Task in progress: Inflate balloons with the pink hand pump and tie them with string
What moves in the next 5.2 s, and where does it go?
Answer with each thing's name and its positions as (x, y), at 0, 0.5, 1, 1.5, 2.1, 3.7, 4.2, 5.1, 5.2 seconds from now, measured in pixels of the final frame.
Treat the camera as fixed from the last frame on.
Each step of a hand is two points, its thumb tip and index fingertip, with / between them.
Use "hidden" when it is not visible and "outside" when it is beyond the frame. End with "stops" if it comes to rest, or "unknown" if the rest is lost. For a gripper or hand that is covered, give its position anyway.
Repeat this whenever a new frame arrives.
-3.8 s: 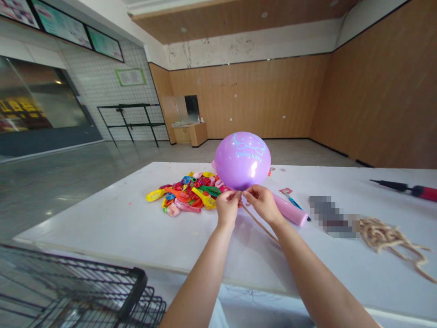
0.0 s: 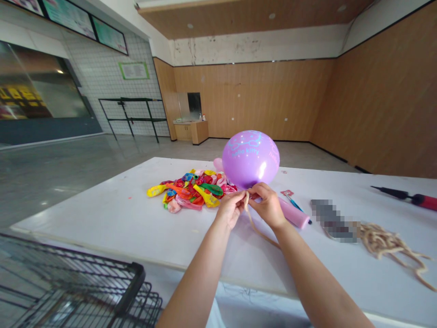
purple printed balloon: (251, 159) (250, 159) (245, 158) (249, 156) (243, 161) (243, 160) (250, 159) (241, 159) (242, 159)
beige string: (258, 232) (264, 224) (268, 219) (268, 222) (264, 223) (247, 196) (245, 197) (254, 221) (260, 225)
right hand: (246, 197)/(245, 195) (248, 193)/(247, 194) (253, 187)/(252, 194) (255, 194)/(252, 193) (251, 195)/(252, 194) unknown

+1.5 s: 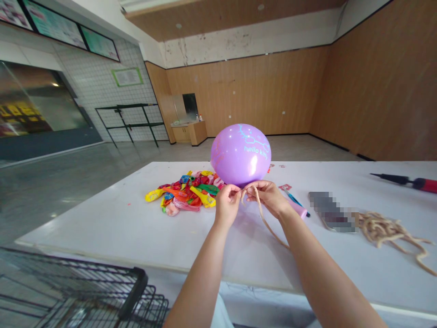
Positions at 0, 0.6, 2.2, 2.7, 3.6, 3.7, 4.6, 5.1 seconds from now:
beige string: (264, 220) (260, 220) (243, 195) (241, 195) (251, 219) (257, 223) (252, 227) (272, 248)
left hand: (243, 192)/(242, 194) (248, 194)/(246, 195) (239, 192)/(239, 186) (236, 191)/(237, 191) (230, 187)/(228, 188) (230, 186)/(228, 188) (245, 194)/(244, 197) (235, 188)/(233, 191)

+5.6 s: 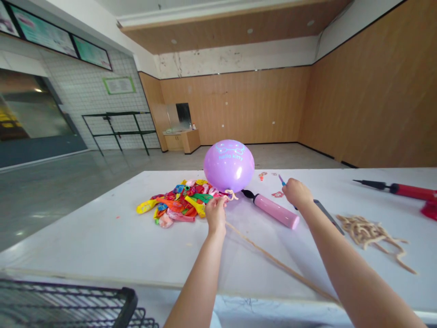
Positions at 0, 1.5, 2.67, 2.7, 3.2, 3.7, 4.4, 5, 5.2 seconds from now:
purple printed balloon: (229, 166) (240, 170) (235, 170) (235, 170) (234, 172) (228, 171) (241, 156) (263, 158) (263, 158)
beige string: (263, 252) (254, 244) (255, 244) (255, 244) (266, 256) (255, 252) (253, 246) (258, 246) (257, 247)
blue craft knife: (283, 182) (248, 203) (263, 184) (263, 184) (287, 202) (304, 225) stops
left hand: (226, 196)/(226, 199) (242, 197)/(241, 195) (222, 193)/(227, 200) (222, 193)/(227, 200) (217, 194)/(223, 201) (217, 202)/(219, 203) (226, 202)/(225, 203) (230, 199)/(225, 194) (236, 200)/(229, 192)
right hand: (286, 188)/(284, 188) (245, 204)/(241, 203) unknown

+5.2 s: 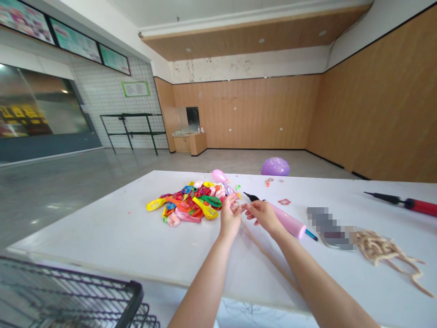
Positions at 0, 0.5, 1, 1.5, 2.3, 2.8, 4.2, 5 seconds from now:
beige string: (263, 251) (267, 254) (314, 218) (320, 221) (329, 225) stops
pink hand pump: (285, 220) (285, 220) (285, 220) (285, 220) (282, 213) (287, 208) (269, 222) (261, 221)
yellow balloon: (208, 210) (208, 210) (208, 210) (208, 210) (208, 210) hidden (216, 196) (217, 193)
left hand: (243, 204)/(236, 195) (249, 215)/(251, 198) (244, 214)/(247, 204) (242, 215)/(247, 209) (208, 201)/(204, 202) unknown
right hand: (247, 207)/(247, 211) (247, 209)/(249, 215) (296, 177)/(296, 180) (280, 191)/(278, 192) (274, 220)/(275, 212) (268, 213)/(271, 212) (258, 225)/(256, 226) (253, 220)/(251, 222)

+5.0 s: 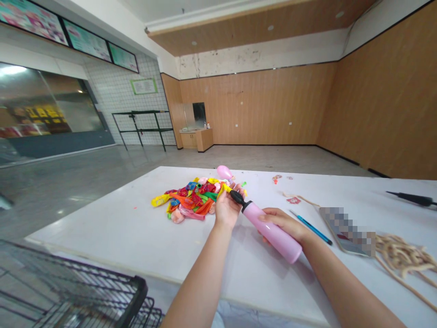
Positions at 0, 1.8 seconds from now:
pink hand pump: (270, 231) (255, 233)
yellow balloon: (221, 190) (212, 191)
left hand: (229, 188)/(232, 184) (221, 185)/(223, 190)
right hand: (259, 220)/(257, 221) (255, 248)/(255, 235)

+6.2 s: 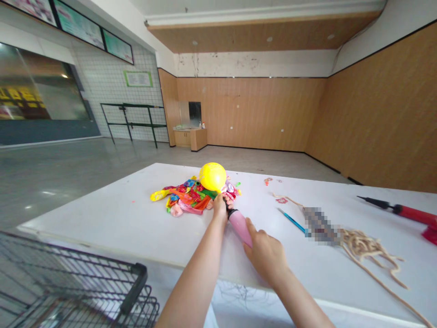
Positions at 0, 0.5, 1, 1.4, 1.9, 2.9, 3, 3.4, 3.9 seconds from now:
pink hand pump: (242, 230) (262, 251) (253, 230) (297, 297) (271, 258) (273, 247) (278, 253) (262, 232) (284, 259)
yellow balloon: hidden (212, 175) (224, 173) (231, 180) (227, 180) (233, 176) stops
right hand: (250, 243)/(248, 220) (276, 272)/(268, 240) (257, 247)/(259, 222) (304, 324)/(288, 282) (277, 276)/(271, 246) (285, 271)/(280, 237) (292, 280)/(285, 244) (270, 251)/(268, 225) (300, 284)/(289, 246)

